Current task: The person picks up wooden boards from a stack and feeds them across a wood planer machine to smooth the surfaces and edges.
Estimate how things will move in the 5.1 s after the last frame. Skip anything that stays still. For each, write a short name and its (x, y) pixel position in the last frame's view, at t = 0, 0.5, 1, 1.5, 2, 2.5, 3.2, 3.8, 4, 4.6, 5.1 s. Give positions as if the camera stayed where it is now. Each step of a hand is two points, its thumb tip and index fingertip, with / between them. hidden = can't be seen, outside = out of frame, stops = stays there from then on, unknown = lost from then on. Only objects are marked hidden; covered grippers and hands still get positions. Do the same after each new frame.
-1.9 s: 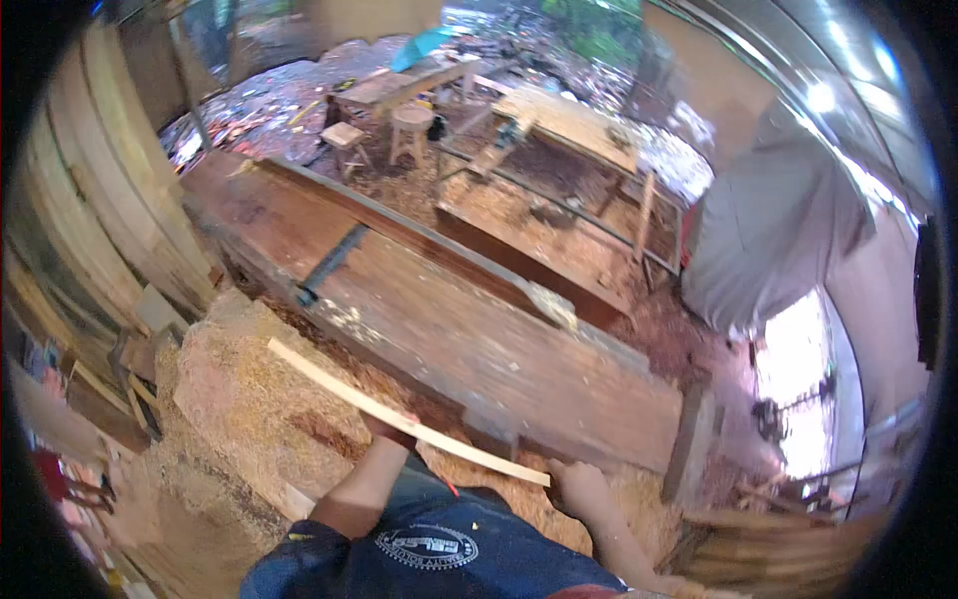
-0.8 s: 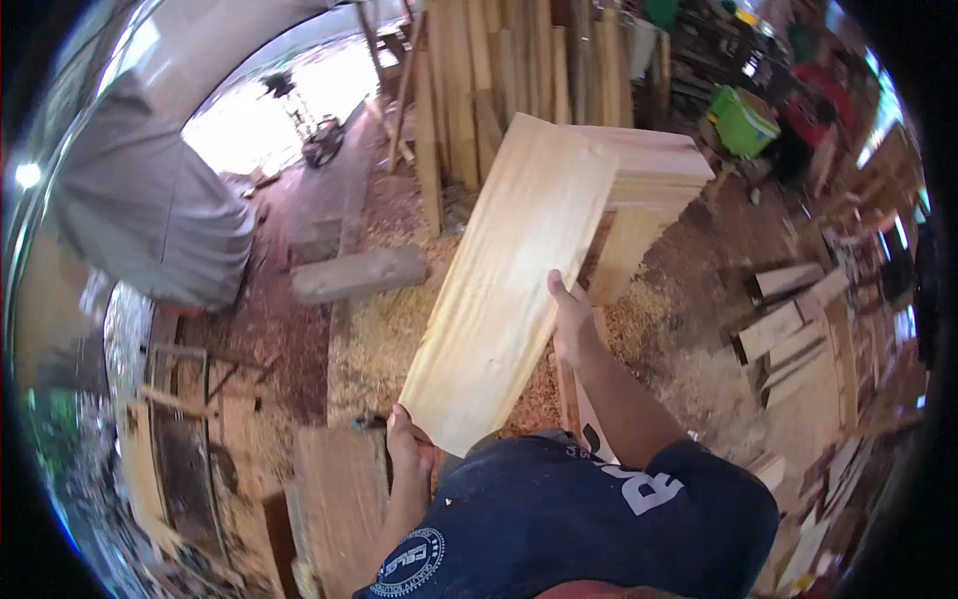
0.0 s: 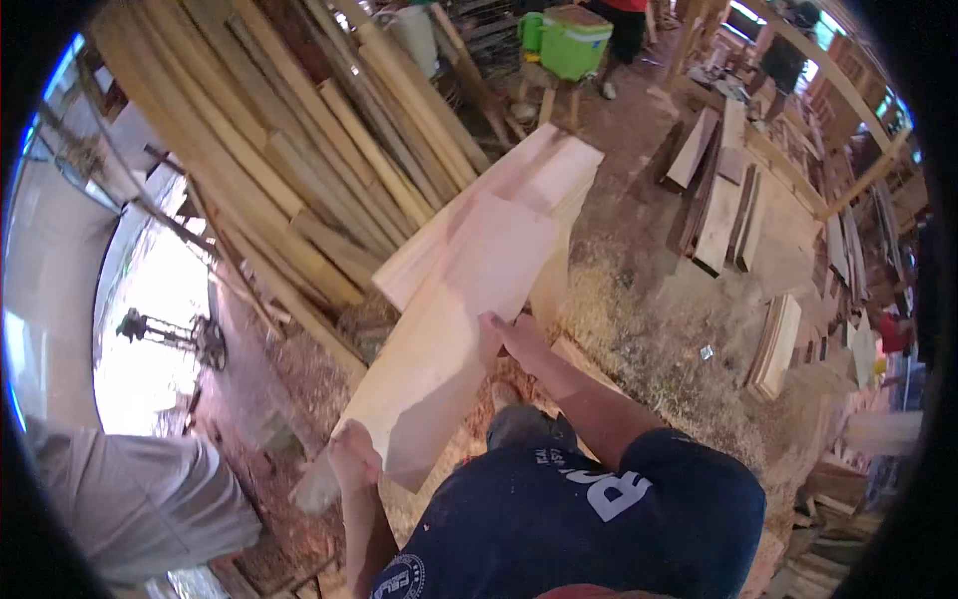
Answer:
pale smooth wooden board: (454, 329) (489, 221) (484, 223) (490, 217) (488, 216) (490, 218) (493, 218) (513, 208) (516, 204) stops
left hand: (344, 428)/(352, 425) (392, 287)/(366, 283) (401, 262)/(401, 255) (410, 247)/(409, 243) (414, 254)/(407, 241) (429, 241)/(426, 229) (434, 237)/(426, 226) (500, 182)/(491, 174) stops
right hand: (491, 313)/(494, 313) (504, 249)/(521, 248) (449, 315)/(456, 324) (452, 300)/(460, 310) (443, 304)/(457, 314) (443, 305)/(454, 315) (474, 273)/(500, 258) (549, 204)/(573, 201) (551, 196)/(564, 201) stops

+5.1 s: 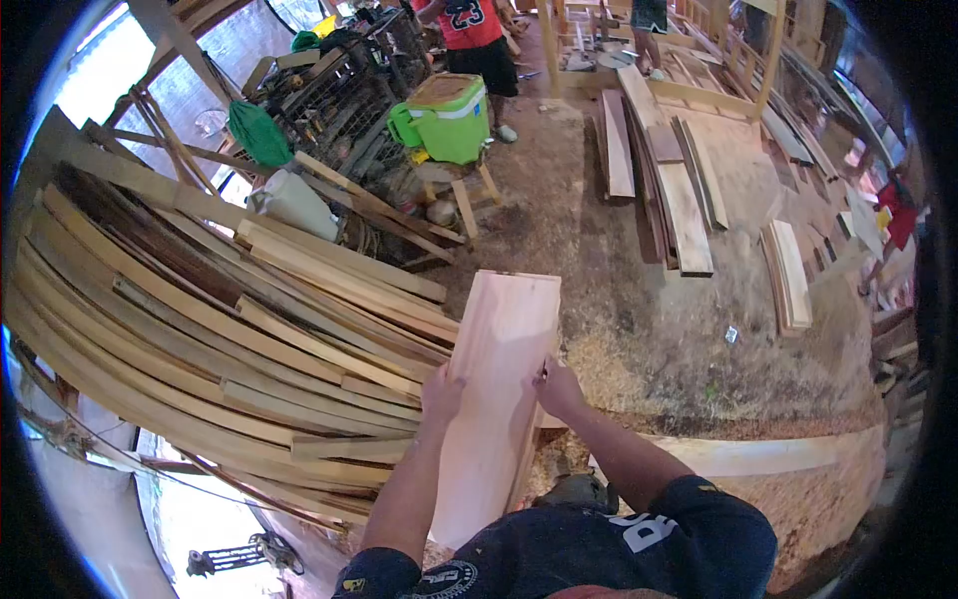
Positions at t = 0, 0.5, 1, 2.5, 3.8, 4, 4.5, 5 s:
pale smooth wooden board: (495, 395) (495, 397) (500, 391) (495, 378) (487, 370) (491, 371) stops
left hand: (467, 377)/(452, 370) (430, 496)/(423, 497) (430, 503)/(418, 501) (478, 514)/(463, 492) (469, 464)/(446, 441) (468, 466)/(445, 442) (491, 445)/(473, 418) (495, 436)/(479, 409)
right hand: (530, 377)/(543, 373) (502, 513)/(507, 500) (512, 501)/(505, 492) (581, 564)/(586, 548) (612, 544)/(618, 527) (613, 541)/(624, 523) (604, 546)/(614, 530) (598, 553)/(610, 538)

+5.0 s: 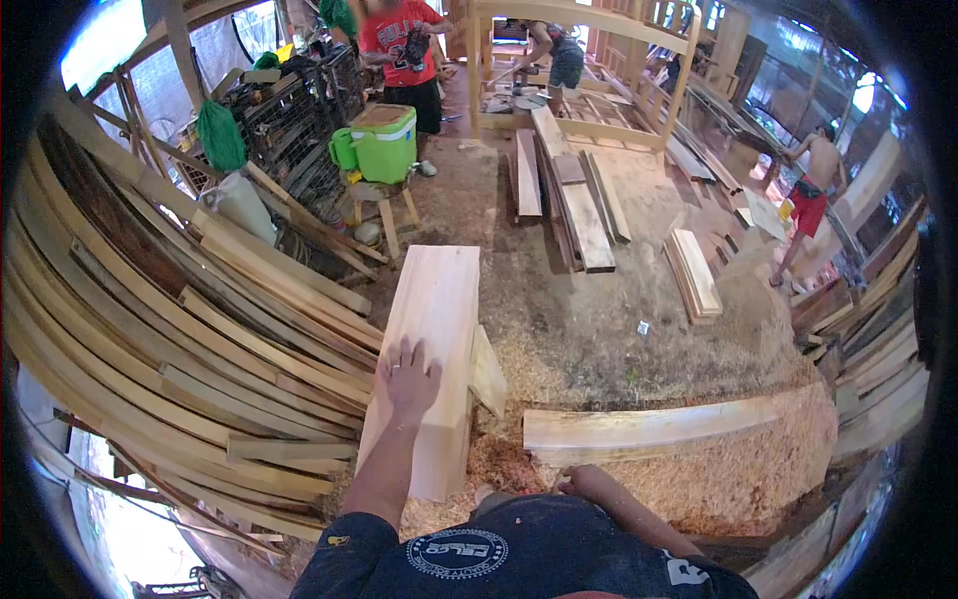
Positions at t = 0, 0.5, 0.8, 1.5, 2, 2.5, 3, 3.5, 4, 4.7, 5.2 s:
pale smooth wooden board: (427, 350) (416, 352) (384, 354) stops
left hand: (435, 364)/(419, 341) (435, 365)/(419, 345) (465, 381)/(438, 363) (608, 399)/(595, 402) (623, 384)/(611, 382) (664, 282)/(656, 285) (661, 283)/(654, 287) (727, 279)/(713, 277) (711, 287)/(700, 282) (693, 272)/(685, 271) (693, 274)/(686, 274)
right hand: (557, 490)/(563, 477) (585, 475)/(589, 463) (635, 461)/(635, 455) (714, 471)/(714, 470) (711, 442)/(710, 445) (727, 303)/(727, 311) (746, 301)/(745, 309) (764, 299)/(763, 305) (734, 314)/(733, 317) (701, 307)/(701, 312) (705, 293)/(701, 301)

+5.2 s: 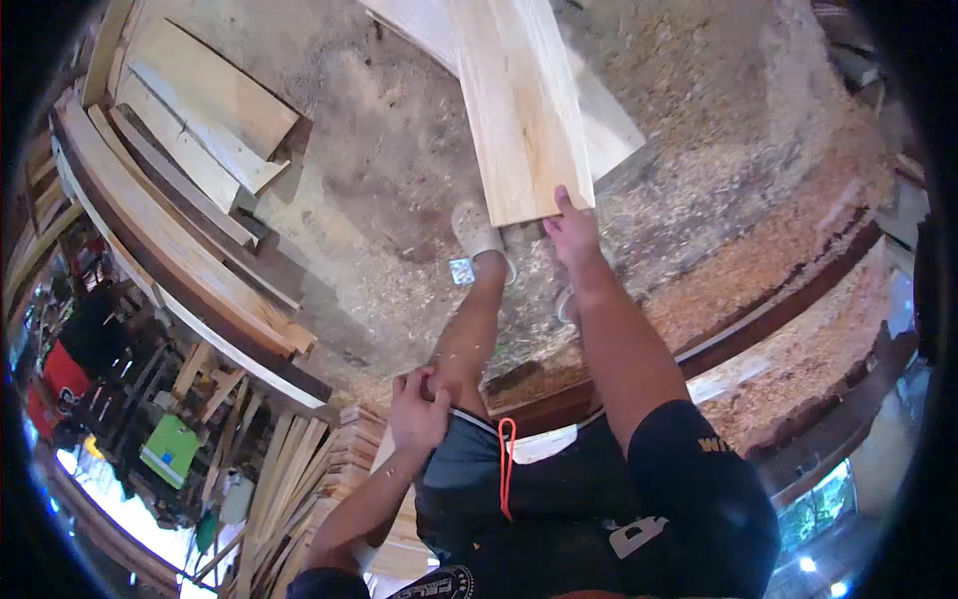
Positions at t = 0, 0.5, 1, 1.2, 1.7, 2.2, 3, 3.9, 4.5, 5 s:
yellowish wooden board with knots: (521, 93) (591, 191) (618, 593) (503, 554) (641, 483) (556, 453) (480, 582) (516, 584) (576, 573) (617, 582)
left hand: (445, 390)/(429, 369) (468, 410)/(451, 381) (395, 456)/(398, 435) (389, 472)/(394, 457) (497, 523)/(486, 497) (486, 535)/(484, 523) outside (532, 592)/(526, 593) (582, 586)/(572, 585) (636, 572)/(628, 566)
right hand: (559, 187)/(558, 192) (658, 337)/(658, 318) (702, 561)/(794, 486) outside/(691, 535) (689, 593)/(747, 528) (491, 569)/(503, 549) outside outside/(424, 593) outside outside

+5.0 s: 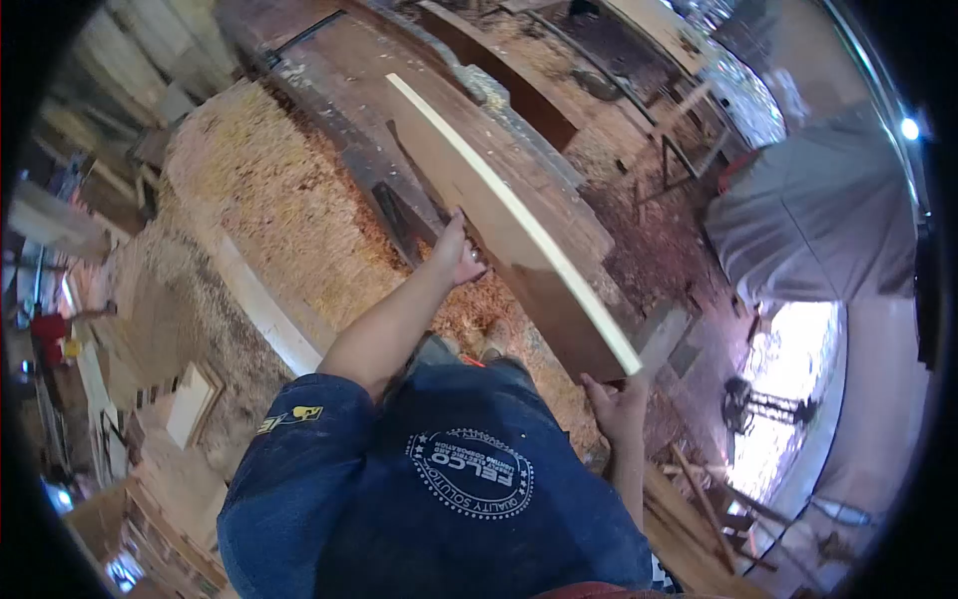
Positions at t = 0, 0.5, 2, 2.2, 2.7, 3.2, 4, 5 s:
yellowish wooden board with knots: (512, 232) (545, 245) (414, 91) (396, 80) (375, 60) (370, 55) (369, 47) (353, 40)
left hand: (460, 205)/(486, 219) (494, 241)/(502, 254) (418, 90)/(405, 73) (400, 76)/(386, 61) (381, 57)/(368, 46) (372, 49)/(359, 41) (364, 43)/(352, 36) (346, 32)/(344, 26)
right hand: (589, 379)/(600, 365) (625, 346)/(628, 327) (492, 163)/(510, 149) (465, 139)/(482, 136) (429, 96)/(437, 83) (414, 88)/(421, 73) (404, 76)/(410, 63) (379, 58)/(385, 46)

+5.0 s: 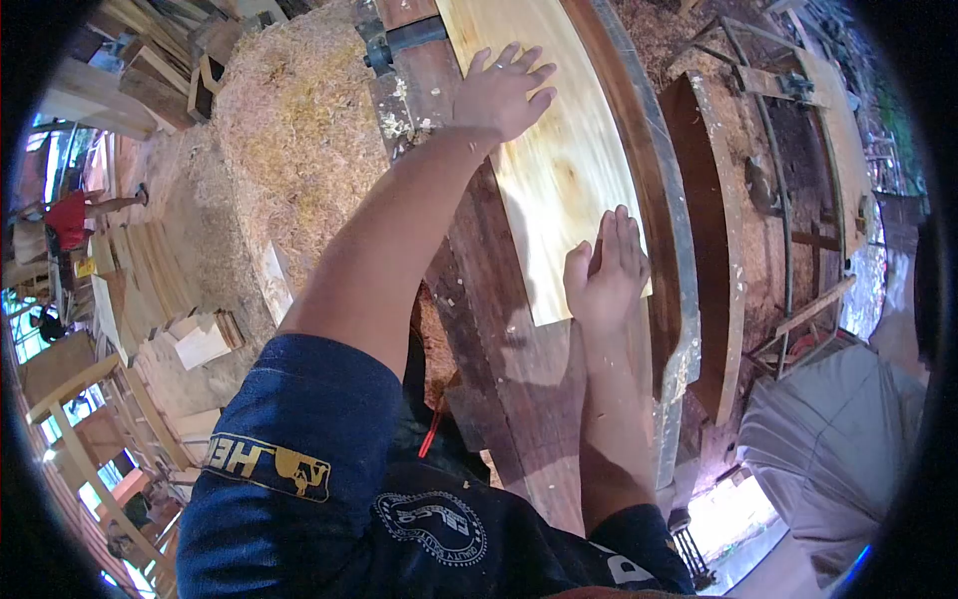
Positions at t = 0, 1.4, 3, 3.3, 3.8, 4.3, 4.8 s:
yellowish wooden board with knots: (557, 135) outside outside outside outside outside (394, 9)
left hand: (550, 91)/(549, 63) outside outside outside outside outside (333, 39)/(342, 39)
right hand: (589, 247)/(613, 216) (518, 43)/(542, 22) outside outside outside outside (383, 111)/(427, 115)

